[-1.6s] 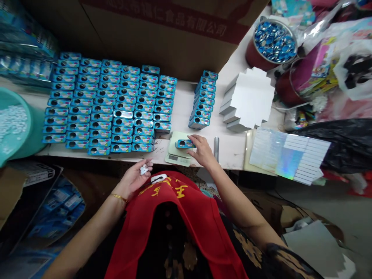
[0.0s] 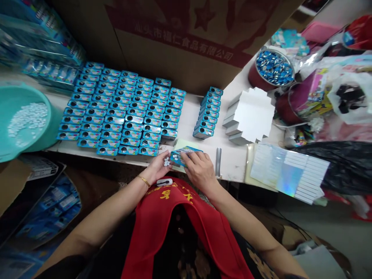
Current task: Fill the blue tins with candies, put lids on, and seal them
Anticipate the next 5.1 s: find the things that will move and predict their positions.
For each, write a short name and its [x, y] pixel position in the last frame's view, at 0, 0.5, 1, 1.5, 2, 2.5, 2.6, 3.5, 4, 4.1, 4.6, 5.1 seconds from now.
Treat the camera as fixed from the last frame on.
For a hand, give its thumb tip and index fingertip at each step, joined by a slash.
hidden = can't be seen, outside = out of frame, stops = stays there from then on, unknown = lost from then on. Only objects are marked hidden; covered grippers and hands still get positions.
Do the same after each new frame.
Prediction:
blue candy tin: [183, 157] [184, 155] [178, 148] [166, 139] stops
blue candy tin: [203, 132] [203, 132] [203, 132] [203, 132] [203, 132] [202, 132] [202, 132] [190, 150] [213, 149] [216, 150] [207, 149] [206, 148]
handful of white candies: [167, 162] [167, 161] [156, 162] [147, 171] [144, 171] [152, 171] [153, 172] [155, 175] [158, 172] [159, 171] [162, 168] [154, 170]
left hand: [169, 152]/[171, 153] [169, 151]/[171, 153] [160, 154]/[164, 154] [150, 163]/[153, 161] [150, 162]/[153, 161] [156, 163]/[159, 162] [157, 163]/[160, 162] [160, 166]/[163, 164] [184, 161]/[185, 161] [188, 158]/[189, 158] [167, 161]/[169, 158] [156, 166]/[161, 159]
right hand: [185, 164]/[180, 154] [185, 163]/[179, 153] [179, 153]/[179, 143] [169, 145]/[169, 135] [185, 138]/[181, 133] [204, 134]/[198, 134] [204, 134]/[199, 135] [197, 154]/[197, 142] [216, 155]/[218, 147] [220, 156]/[222, 148] [211, 153]/[213, 143] [230, 162]/[229, 156]

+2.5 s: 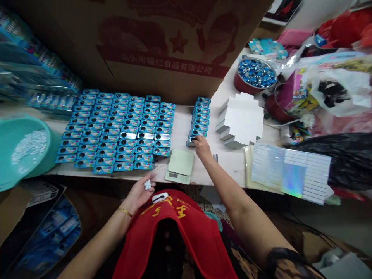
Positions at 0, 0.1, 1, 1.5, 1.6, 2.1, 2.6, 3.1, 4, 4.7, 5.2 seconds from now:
blue candy tin: [195, 140] [195, 141] [184, 160] [207, 157] [210, 157] [204, 157] stops
handful of white candies: [148, 185] [148, 186] [151, 189] [154, 185] [154, 185] [157, 181] [149, 184] [179, 188] [185, 170] [181, 179] [187, 171]
left hand: [151, 176]/[154, 175] [152, 176]/[155, 175] [156, 179]/[159, 176] [181, 171]/[181, 171] [184, 168]/[185, 168] [162, 173]/[164, 170] [151, 180]/[155, 172] [186, 183]/[186, 170] [183, 163]/[188, 162] [179, 172]/[183, 172] [185, 166]/[188, 162]
right hand: [197, 142]/[192, 142] [197, 142]/[192, 143] [191, 163]/[190, 151] [210, 162]/[211, 154] [213, 163]/[214, 155] [205, 160]/[206, 150] [224, 168]/[223, 162] [182, 184]/[177, 182] [195, 165]/[190, 163] [184, 180]/[179, 179] [203, 156]/[198, 154]

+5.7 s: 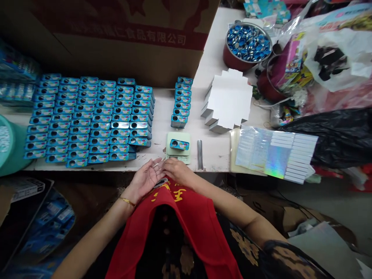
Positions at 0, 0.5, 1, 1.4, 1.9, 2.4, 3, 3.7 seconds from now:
left hand: [154, 162]/[161, 159] [134, 166]/[138, 161] [132, 168]/[135, 163] [127, 178]/[129, 171] [133, 174]/[136, 168] [136, 170]/[139, 165] [135, 172]/[137, 167] [116, 171]/[118, 166]
right hand: [163, 171]/[163, 173] [181, 144]/[179, 144] [185, 131]/[181, 130] [179, 130]/[177, 131] [182, 132]/[181, 133] [188, 134]/[182, 132] [189, 133]/[186, 131] [196, 142]/[193, 142]

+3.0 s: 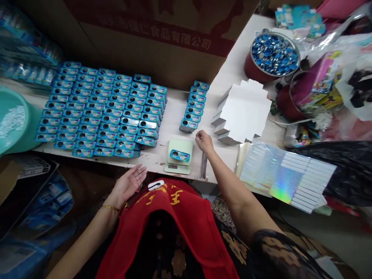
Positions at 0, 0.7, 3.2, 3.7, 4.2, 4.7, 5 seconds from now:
left hand: [137, 169]/[140, 165] [119, 166]/[121, 161] unknown
right hand: [197, 139]/[194, 136] [204, 151]/[201, 150] [174, 163]/[178, 149] [139, 176]/[137, 171] [139, 183]/[135, 184] [176, 155]/[171, 153] [187, 154]/[183, 152]

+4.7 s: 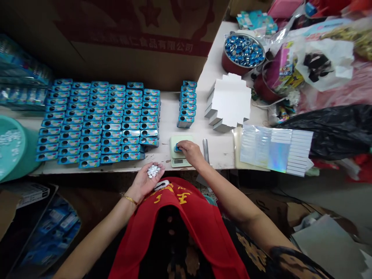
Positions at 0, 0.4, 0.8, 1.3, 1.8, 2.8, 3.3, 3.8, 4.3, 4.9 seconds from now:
blue candy tin: [184, 148] [184, 148] [184, 148] [184, 147] [181, 148] [149, 148] stops
blue candy tin: [185, 120] [185, 120] [185, 120] [185, 120] [185, 120] [185, 122] [179, 150] [183, 148] stops
handful of white candies: [153, 170] [147, 171] [144, 174] [142, 175] [149, 173] [129, 182] [143, 171] [142, 183] [152, 176] [151, 176]
left hand: [154, 164]/[155, 163] [147, 165]/[148, 163] [144, 168]/[146, 166] [142, 170]/[143, 168] [152, 164]/[152, 166] [130, 174]/[129, 175] [144, 164]/[147, 161] [147, 172]/[149, 169] [155, 168]/[155, 166] [152, 170]/[155, 166]
right hand: [181, 147]/[176, 146] [192, 143]/[187, 142] [188, 144]/[182, 143] [186, 145]/[179, 144] [175, 156]/[174, 144] [185, 122]/[184, 122] [177, 154]/[175, 152] [148, 181]/[147, 181] [157, 176]/[154, 174] [183, 147]/[180, 147]

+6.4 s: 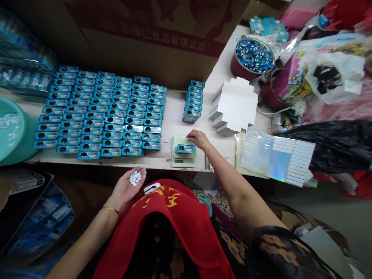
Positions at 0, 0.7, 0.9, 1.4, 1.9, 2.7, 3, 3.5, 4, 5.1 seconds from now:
blue candy tin: [185, 149] [185, 149] [185, 149] [176, 154] [150, 153] stops
blue candy tin: [191, 115] [191, 115] [191, 115] [191, 115] [191, 115] [186, 149] stops
handful of white candies: [135, 178] [159, 167] [150, 169] [128, 181] [124, 178] [146, 170] [148, 179] [149, 182] [155, 179] [139, 173]
left hand: [136, 171]/[138, 167] [161, 158]/[164, 159] [154, 162]/[155, 163] [130, 173]/[131, 173] [128, 170]/[128, 170] [148, 162]/[150, 161] [151, 169]/[153, 168] [154, 173]/[155, 172] [158, 171]/[160, 171] [141, 166]/[143, 165]
right hand: [188, 139]/[187, 138] [181, 146]/[179, 145] [194, 148]/[194, 140] [179, 157]/[177, 150] [182, 127]/[182, 121] [177, 158]/[175, 154] [153, 179]/[148, 176] [154, 183]/[153, 182] [162, 176]/[159, 170] [193, 111]/[190, 109]

